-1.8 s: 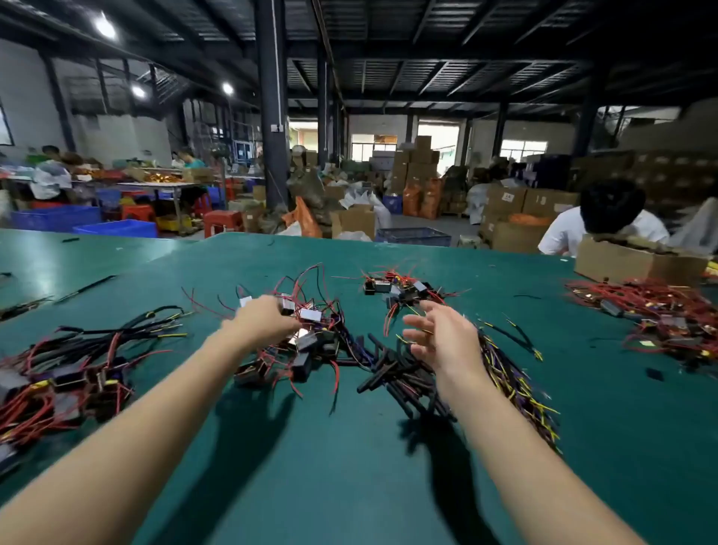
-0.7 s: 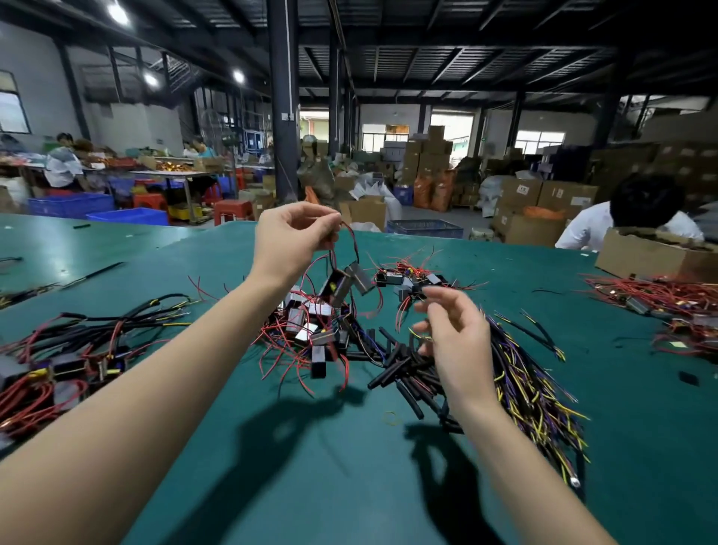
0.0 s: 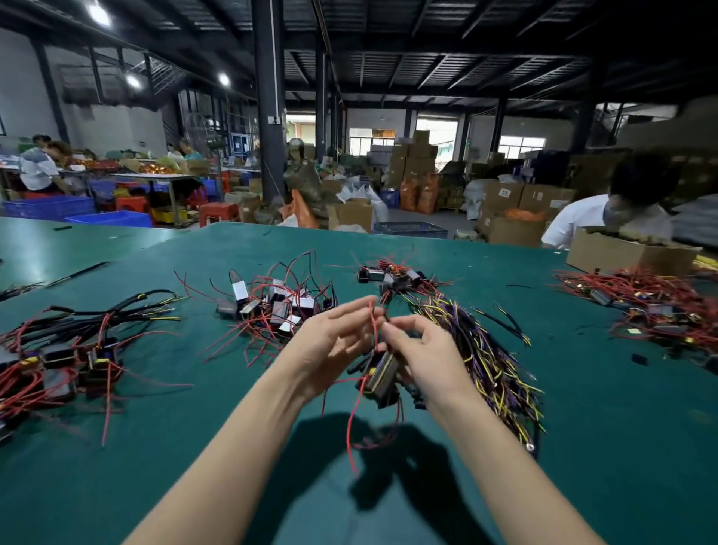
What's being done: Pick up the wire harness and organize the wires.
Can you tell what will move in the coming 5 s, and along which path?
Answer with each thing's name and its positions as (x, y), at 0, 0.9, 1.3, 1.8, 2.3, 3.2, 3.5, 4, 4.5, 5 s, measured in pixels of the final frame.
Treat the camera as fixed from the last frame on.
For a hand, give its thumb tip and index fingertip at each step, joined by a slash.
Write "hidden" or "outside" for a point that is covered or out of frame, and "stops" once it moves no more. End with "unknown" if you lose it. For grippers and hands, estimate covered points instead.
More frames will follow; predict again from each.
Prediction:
black module harness with red wires: (383, 380) (366, 379) (351, 391) (362, 392) (371, 406) (375, 414) (375, 416) (377, 417) (359, 397) (342, 405)
left hand: (372, 313)/(378, 301) (337, 332)/(342, 319) (353, 338)/(358, 335) (362, 347)/(373, 328) (356, 336)/(361, 340) (356, 351)/(363, 340) (352, 351)/(353, 348) (358, 345)/(362, 348) (351, 338)/(356, 347) (352, 346)/(350, 354)
right hand: (379, 326)/(381, 326) (395, 344)/(392, 343) (356, 365)/(358, 342) (381, 352)/(374, 353) (362, 354)/(358, 356) (363, 365)/(362, 371) (365, 366)/(364, 371) (367, 363)/(364, 371) (365, 362)/(363, 365) (368, 349)/(365, 348)

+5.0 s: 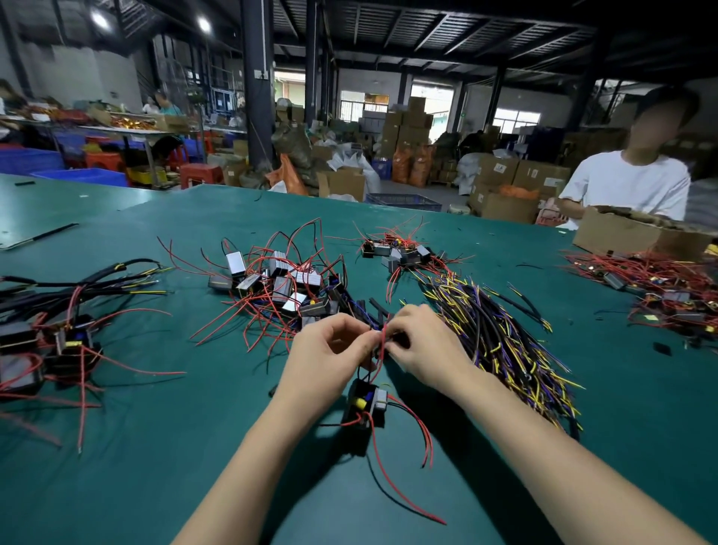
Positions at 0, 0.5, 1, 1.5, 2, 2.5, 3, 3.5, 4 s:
black module harness with red wires: (367, 403) (372, 402) (376, 404) (382, 397) stops
short black sleeve tube: hidden (425, 300) (401, 310) (412, 321) (418, 308) (419, 309) (408, 322) (407, 332) (393, 346)
left hand: (377, 335)/(376, 344) (376, 332)/(381, 339) (387, 335)/(394, 335) (383, 331)/(397, 339) (395, 337)/(409, 344) (397, 340)/(408, 346) (403, 356)/(396, 343) (398, 361)/(395, 350) (392, 365)/(383, 363)
right hand: (386, 335)/(382, 333) (423, 304)/(426, 298) (390, 316)/(386, 325) (402, 305)/(398, 311) (416, 292)/(413, 298) (412, 296)/(413, 300) (399, 312)/(398, 317) (391, 329)/(381, 341) (393, 330)/(390, 334)

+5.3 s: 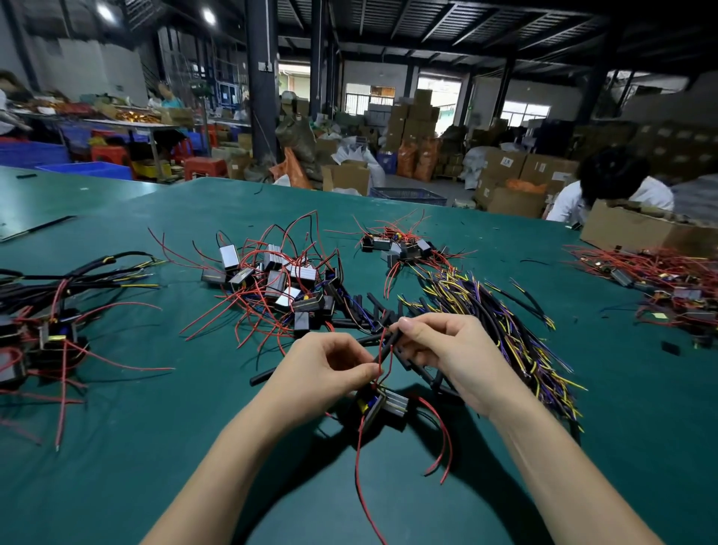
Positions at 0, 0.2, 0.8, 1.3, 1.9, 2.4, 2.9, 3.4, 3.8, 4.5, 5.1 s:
black module harness with red wires: (381, 405) (373, 392) (393, 389) (381, 399) (369, 410) (367, 420) (362, 422) (356, 428) (354, 397) (391, 411) (390, 419)
short black sleeve tube: (389, 344) (387, 324) (390, 336) hidden hidden hidden hidden hidden (358, 361) (379, 383) hidden
left hand: (381, 367)/(374, 374) (379, 352)/(374, 362) (364, 360)/(397, 355) (389, 333)/(392, 338) (383, 350)/(377, 360) (383, 350)/(387, 342) (377, 349)/(380, 351) (381, 344)/(374, 358) (380, 319)/(387, 316) (392, 351)/(389, 335) (389, 357)/(390, 360)
right hand: (400, 322)/(389, 333) (400, 301)/(399, 320) (402, 301)/(406, 319) (387, 313)/(393, 330) (390, 319)/(395, 340) (388, 321)/(392, 341) (383, 320)/(388, 339) (380, 325)/(384, 344) (386, 293)/(389, 313) (401, 311)/(394, 327) (409, 362)/(416, 363)

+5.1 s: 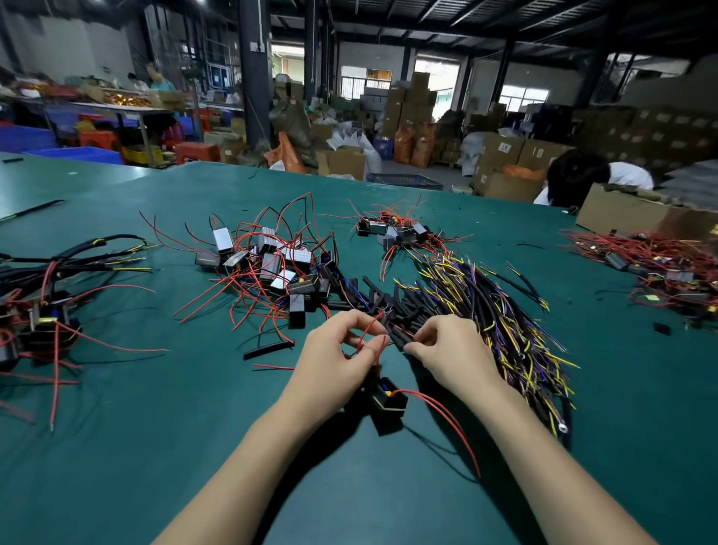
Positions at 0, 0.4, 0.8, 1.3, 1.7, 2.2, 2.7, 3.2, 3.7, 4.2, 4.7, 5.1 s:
short black sleeve tube: hidden (432, 298) (427, 301) (420, 313) (429, 310) (435, 308) (425, 311) (430, 304) (446, 277) (430, 283) (427, 283) (404, 302)
left hand: (384, 337)/(384, 339) (401, 334)/(394, 338) (392, 335)/(392, 341) (389, 327)/(391, 335) (384, 326)/(396, 323) (393, 326)/(400, 329) (390, 326)/(393, 310) (388, 324)/(396, 317) (386, 323)/(397, 316) (386, 324)/(395, 317) (387, 324)/(397, 316) (389, 328)/(384, 313)
right hand: (403, 342)/(411, 344) (426, 300)/(417, 297) (421, 302)/(413, 301) (389, 313)/(392, 316) (391, 301)/(388, 306) (401, 300)/(409, 305) (400, 301)/(398, 305) (409, 300)/(410, 298) (438, 278)/(435, 267) (421, 282)/(426, 281) (419, 285)/(423, 282) (391, 304)/(392, 312)

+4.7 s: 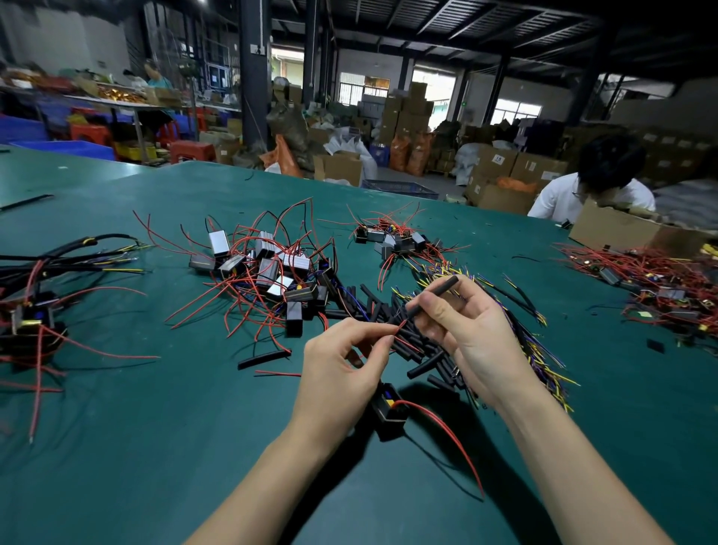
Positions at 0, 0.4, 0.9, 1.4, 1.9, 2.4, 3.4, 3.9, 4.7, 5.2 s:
black module harness with red wires: (388, 406) (387, 405) (381, 398) (371, 405) (375, 408) (376, 416) (382, 419) stops
short black sleeve tube: (432, 297) (407, 315) (401, 321) (368, 372) (373, 366) (373, 369) (394, 337) (385, 350) hidden hidden
black-sleeved yellow and purple cable: hidden hidden hidden hidden hidden hidden (469, 282) (500, 309) (451, 347) (428, 338)
left hand: (390, 337)/(400, 329) (392, 341)/(387, 326) (372, 359)/(369, 366) (379, 334)/(378, 328) (386, 340)/(389, 342) (389, 335)/(385, 340) (391, 330)/(392, 345) (383, 326)/(385, 340) (392, 334)/(397, 338) (403, 341)/(403, 347)
right hand: (425, 298)/(428, 295) (394, 316)/(395, 325) (388, 326)/(382, 330) (354, 361)/(364, 368) (385, 327)/(381, 327) (382, 317)/(381, 321) (473, 259)/(476, 264) (482, 302)/(491, 300) (448, 325)/(451, 367) (419, 325)/(417, 332)

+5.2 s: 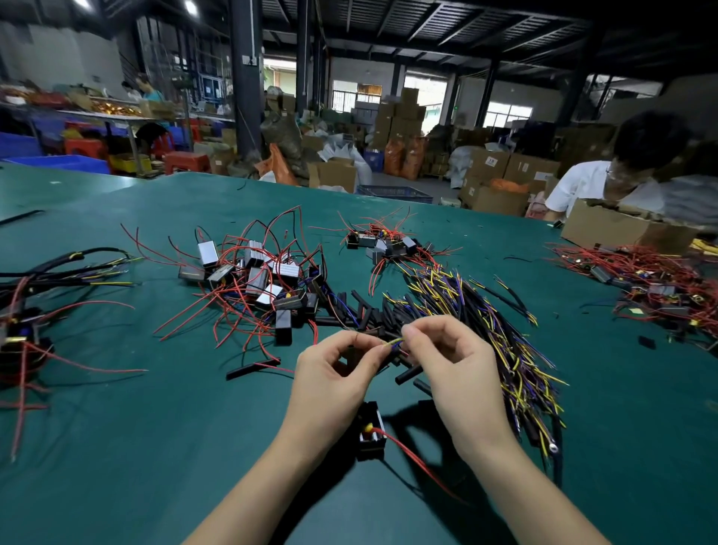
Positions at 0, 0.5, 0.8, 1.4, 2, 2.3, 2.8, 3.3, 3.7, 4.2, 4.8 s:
short black sleeve tube: hidden (374, 357) (370, 347) (366, 367) hidden hidden hidden (358, 387) (367, 386) (362, 390) (355, 394)
black-sleeved yellow and purple cable: (413, 343) (436, 355) (435, 361) (423, 369) (510, 438) (514, 437) (516, 442) (524, 438) (524, 431) (512, 381) (525, 429)
left hand: (388, 346)/(389, 352) (369, 340)/(361, 331) (361, 345)/(363, 343) (368, 338)/(374, 328) (381, 336)/(385, 341) (377, 343)/(385, 342) (384, 340)/(391, 346) (380, 336)/(385, 356) (384, 346)/(392, 350) (398, 359)/(401, 357) (395, 346)/(393, 350)
right hand: (404, 329)/(402, 337) (420, 327)/(416, 334) (418, 340)/(416, 348) (389, 344)/(390, 355) (388, 338)/(390, 349) (387, 340)/(376, 337) (394, 344)/(391, 344) (393, 342)/(388, 348) (395, 346)/(393, 351) (398, 350)/(402, 362) (396, 352)/(402, 350)

